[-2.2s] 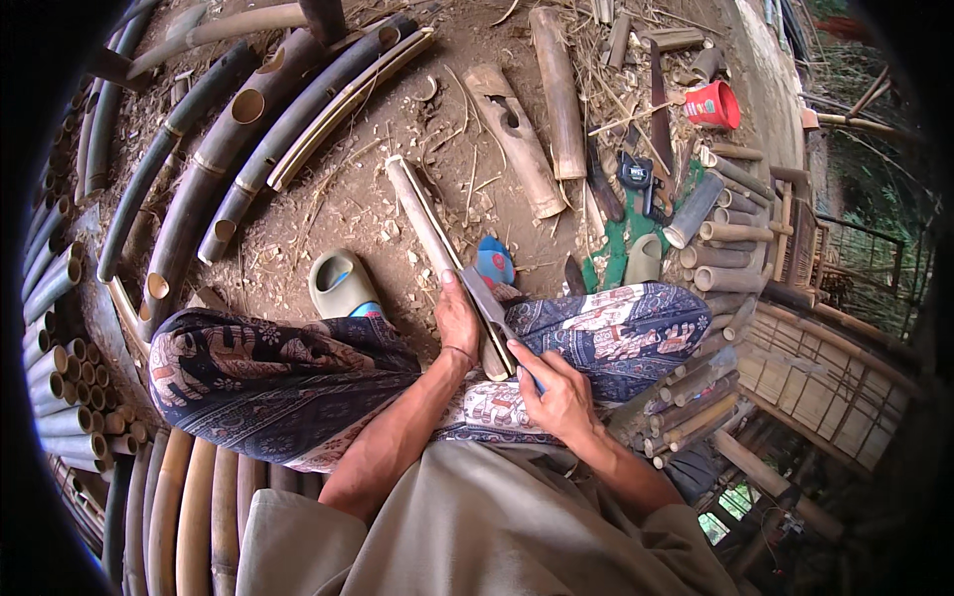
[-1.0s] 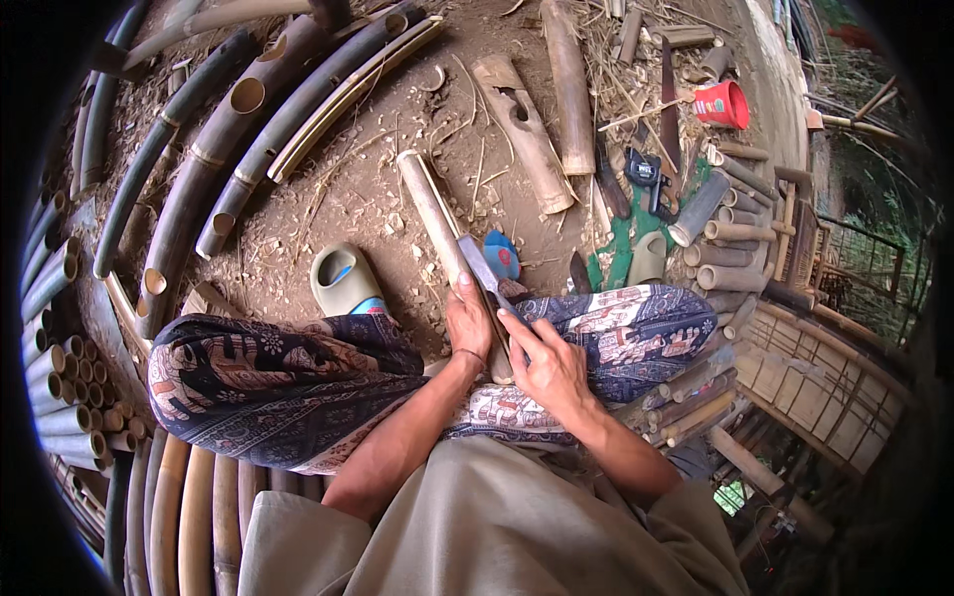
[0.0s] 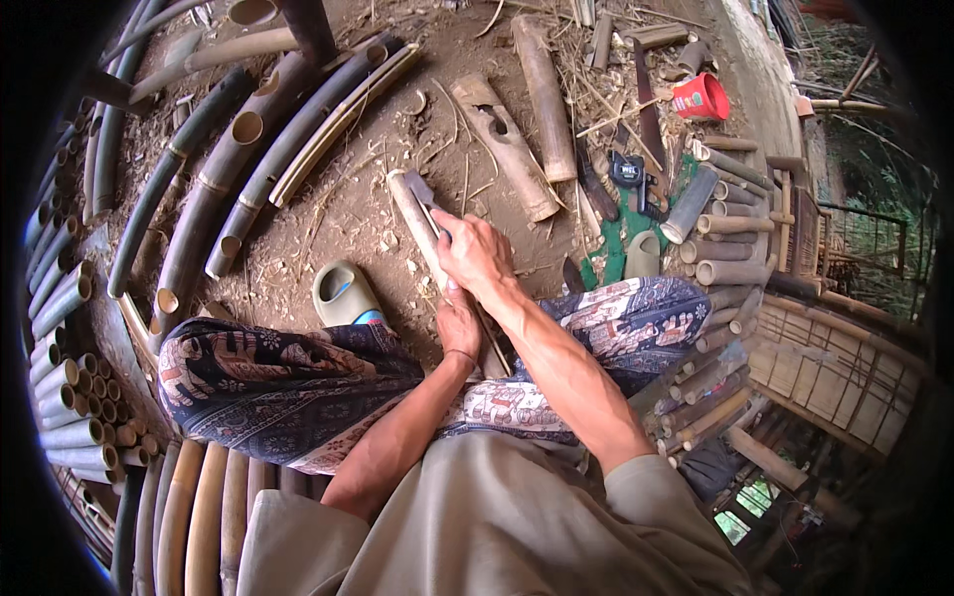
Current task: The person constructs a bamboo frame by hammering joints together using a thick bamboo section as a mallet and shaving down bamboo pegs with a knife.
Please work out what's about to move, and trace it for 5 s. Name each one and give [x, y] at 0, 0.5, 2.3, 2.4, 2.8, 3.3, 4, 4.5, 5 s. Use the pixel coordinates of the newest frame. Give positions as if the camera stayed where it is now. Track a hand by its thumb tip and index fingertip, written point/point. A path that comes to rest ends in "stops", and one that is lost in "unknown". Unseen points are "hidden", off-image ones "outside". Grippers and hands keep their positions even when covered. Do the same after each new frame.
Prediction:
split tan bamboo tube: [438, 268] [441, 265] [435, 271] [433, 272] [389, 134] [308, 119] [308, 119] [396, 177] [325, 146]
blue-handled knife: [428, 206] [441, 233] [413, 217] [412, 216] [739, 191] hidden hidden hidden hidden
dark bamboo pole with cut holes: [288, 140] [288, 140] [288, 140] [288, 140] [288, 140] [288, 140] [305, 121] [377, 159] [417, 172]
left hand: [451, 279]/[462, 297] [446, 281]/[469, 291] [429, 278]/[459, 285] [428, 279]/[461, 287] [407, 206]/[373, 196] [186, 207]/[180, 206] [248, 244]/[231, 211] [301, 295]/[272, 261] [325, 258]/[307, 223]
right hand: [447, 239]/[439, 214] [457, 279]/[453, 252] [430, 236]/[427, 217] [430, 233]/[426, 214] [728, 207]/[724, 189] [604, 314]/[607, 303] [562, 312]/[569, 297] [421, 210]/[402, 179] [525, 207]/[542, 181]

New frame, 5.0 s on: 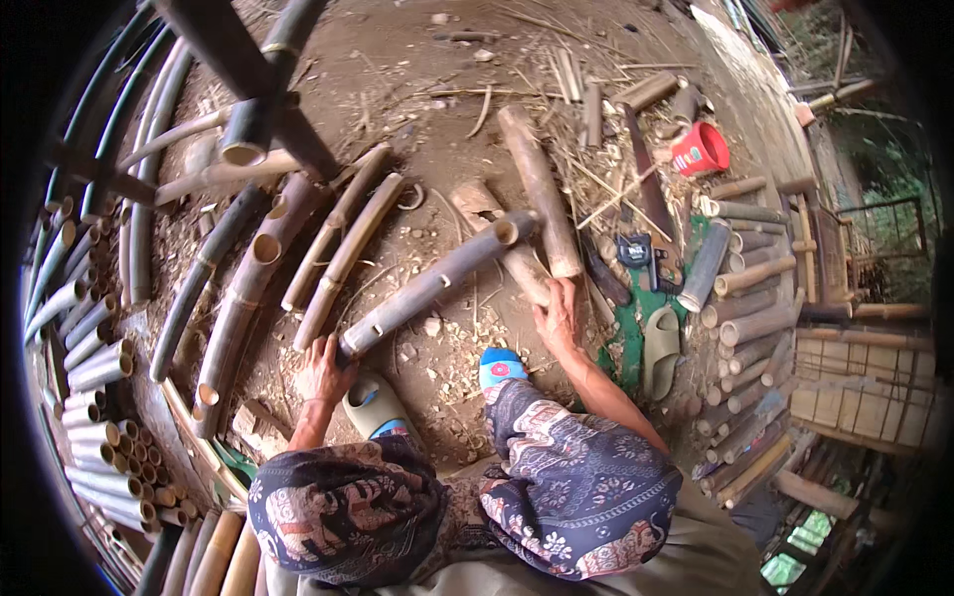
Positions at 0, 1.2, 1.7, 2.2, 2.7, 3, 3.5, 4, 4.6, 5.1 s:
split tan bamboo tube: [347, 258] [427, 303] [453, 263] [549, 299] [513, 318] [483, 314] [546, 298] [442, 158] [636, 202] [597, 207]
dark bamboo pole with cut holes: [435, 282] [407, 299] [407, 299] [407, 299] [407, 299] [407, 299] [407, 299] [407, 299] [407, 291] [415, 289]
left hand: [356, 363]/[336, 331] [346, 348]/[368, 352] [334, 246]/[345, 219] [423, 336]/[432, 336] [393, 357]/[404, 345] [372, 355]/[388, 332] [476, 378]/[484, 356] [405, 95]/[418, 110] [394, 321]/[374, 295] [378, 339]/[364, 304]
right hand: [541, 308]/[555, 281] [486, 277]/[448, 240] [546, 345]/[531, 283] [684, 256]/[671, 238] [659, 282]/[646, 261] [640, 289]/[622, 262] [699, 190]/[679, 178] [643, 287]/[638, 143] [765, 197]/[762, 192] [678, 181]/[694, 161]

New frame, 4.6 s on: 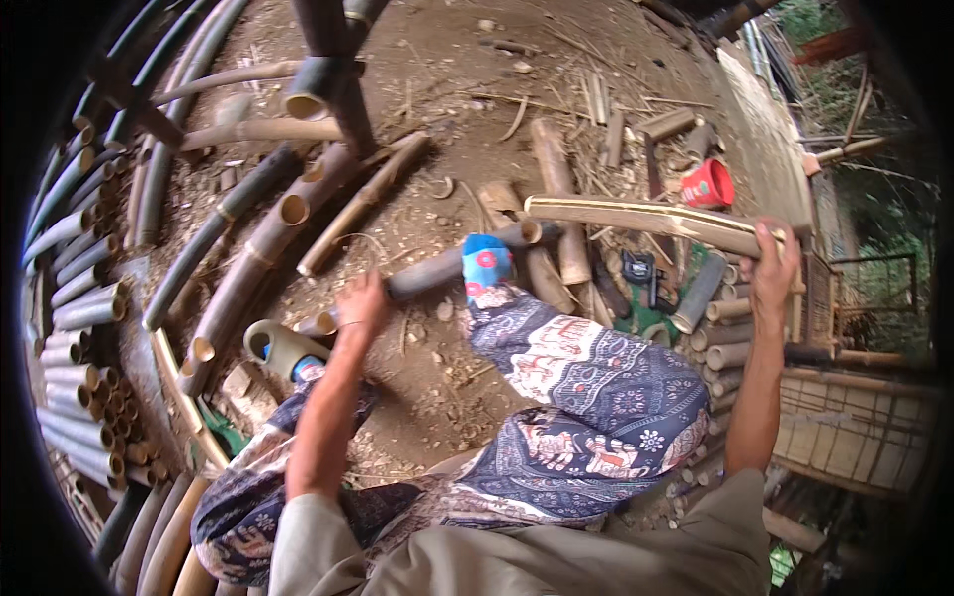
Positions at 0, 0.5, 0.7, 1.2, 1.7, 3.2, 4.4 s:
split tan bamboo tube: [656, 218] [628, 215] [617, 203] [629, 219] [629, 219] [593, 220] [595, 215]
split tan bamboo tube: [361, 203] [361, 203] [361, 203] [387, 194] [343, 197] [321, 219] [227, 373]
left hand: [408, 301]/[393, 273] [390, 316]/[381, 281] [376, 291]/[361, 260] [326, 273]/[314, 254] [299, 225]/[285, 216] [283, 240]/[267, 224] [172, 403]/[158, 389]
right hand: [763, 228]/[761, 224] [694, 204]/[708, 190] [683, 190]/[699, 159] [731, 153]/[705, 138] [651, 152]/[650, 147] [622, 198]/[634, 205] [610, 151]/[619, 119]

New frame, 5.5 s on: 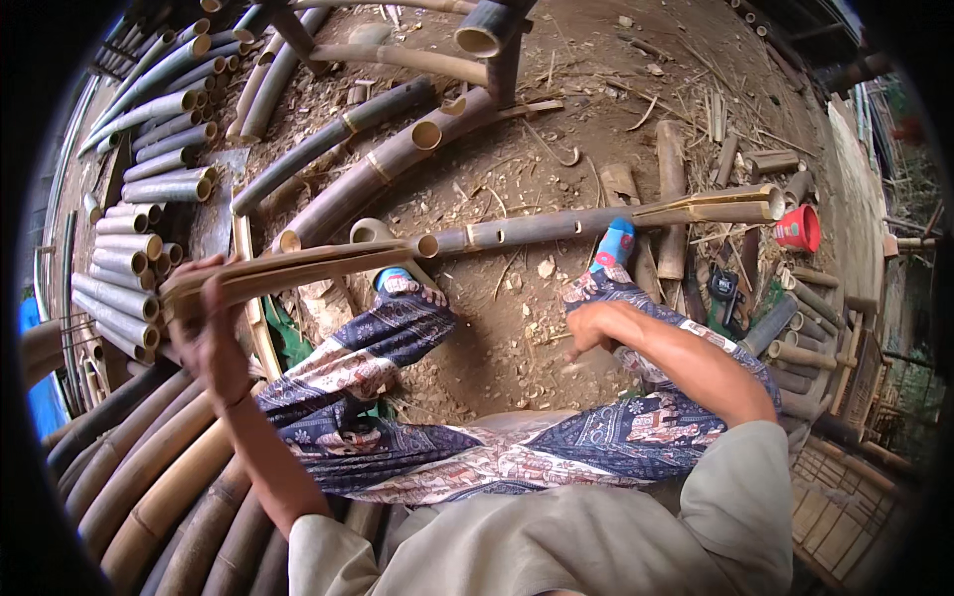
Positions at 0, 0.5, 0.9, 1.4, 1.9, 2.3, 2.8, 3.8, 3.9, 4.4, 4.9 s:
split tan bamboo tube: [291, 270] [336, 255] [311, 262] [312, 277] [372, 243] [384, 254] stops
flat tapered bamboo peg: [525, 109] [525, 109] [525, 109] [525, 109] [525, 109] [525, 109] [513, 136] [576, 239] [584, 259] [539, 273] [549, 266]
flat tapered bamboo peg: hidden hidden hidden hidden hidden hidden [338, 312] [286, 174] [182, 97] [499, 258] [500, 266]
left hand: [198, 287]/[192, 265] [288, 262]/[272, 244] [340, 263]/[306, 237] [351, 263]/[320, 232] [383, 259]/[347, 235] [401, 269]/[379, 244] [314, 249]/[299, 235] [282, 201]/[282, 188] [200, 177]/[201, 153] [481, 220]/[495, 225] [499, 262]/[517, 256]
right hand: [566, 348]/[582, 334] [509, 184]/[506, 154] [286, 191]/[306, 164] [161, 237]/[222, 201] [195, 302]/[241, 262] [459, 151]/[456, 141] [546, 132]/[541, 122] [627, 311]/[618, 300] [608, 318]/[605, 301] [540, 326]/[533, 302] [529, 320]/[534, 304]

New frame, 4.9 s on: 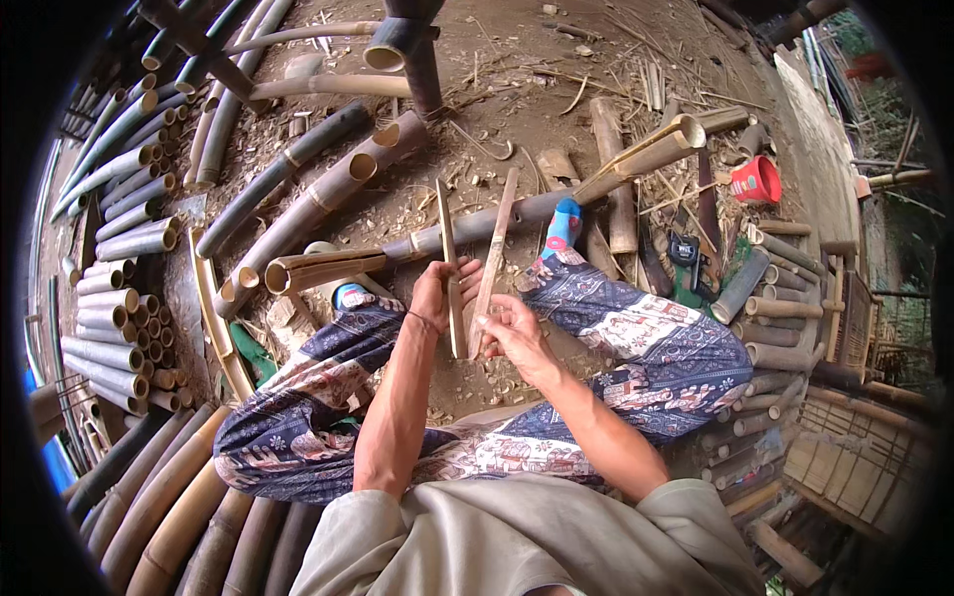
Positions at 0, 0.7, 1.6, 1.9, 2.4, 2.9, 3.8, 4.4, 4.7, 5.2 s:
thick bamboo mallet: [614, 171] [614, 171] [650, 179] [734, 146] [815, 236] [847, 279] [688, 166] [638, 175] [795, 243] [764, 233]
flat tapered bamboo peg: [495, 261] [447, 236] [507, 282] [504, 286] [487, 280] [467, 198] [552, 207] [539, 196] [560, 194] [560, 194]
flat tapered bamboo peg: [450, 268] [445, 235] [445, 235] [445, 235] [445, 235] [445, 235] [445, 235] [445, 235] [445, 255] [462, 225]
left hand: [450, 265]/[469, 256] [413, 185]/[414, 190] [510, 312]/[471, 287] [507, 312]/[476, 298] [490, 286]/[481, 273] [445, 173]/[434, 178] [616, 209]/[602, 196] [621, 173]/[599, 178] [462, 279]/[453, 269] [450, 236]/[462, 230]
right hand: [482, 316]/[489, 300] [536, 338]/[527, 299] [658, 185]/[661, 187] [743, 156]/[719, 149] [803, 303]/[768, 238] [823, 363]/[805, 280] [696, 376]/[757, 266] [675, 354]/[724, 269] [704, 363]/[747, 270] [714, 366]/[722, 303]

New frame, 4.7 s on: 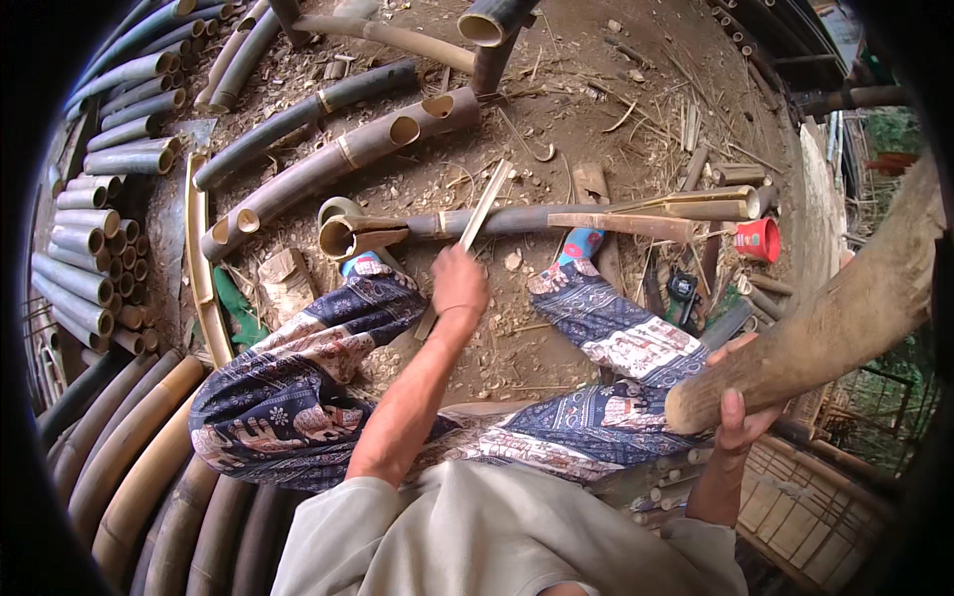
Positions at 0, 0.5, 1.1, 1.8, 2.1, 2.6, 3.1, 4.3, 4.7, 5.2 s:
thick bamboo mallet: [820, 325] [783, 299] [749, 300] [742, 293] [742, 288] [741, 287] [738, 291] [766, 302] [634, 95] [563, 209]
flat tapered bamboo peg: [467, 241] [504, 219] [482, 210] [465, 213] [467, 209] [468, 212] [468, 236] [405, 174] [421, 170] hidden
left hand: [477, 268]/[470, 257] [491, 228]/[500, 223] [487, 259]/[467, 208] [458, 254]/[443, 218] [468, 243]/[428, 189] [477, 242]/[423, 200] [441, 227]/[456, 232] [459, 215]/[454, 203] [463, 215]/[457, 206] [458, 226]/[447, 218]
right hand: [726, 396]/[766, 327] [724, 399]/[733, 347] [709, 376]/[708, 337] [702, 375]/[706, 332] [703, 368]/[704, 327] [698, 369]/[706, 325] [701, 367]/[699, 329] [713, 398]/[723, 319] [678, 297]/[760, 203] [643, 347]/[681, 240]

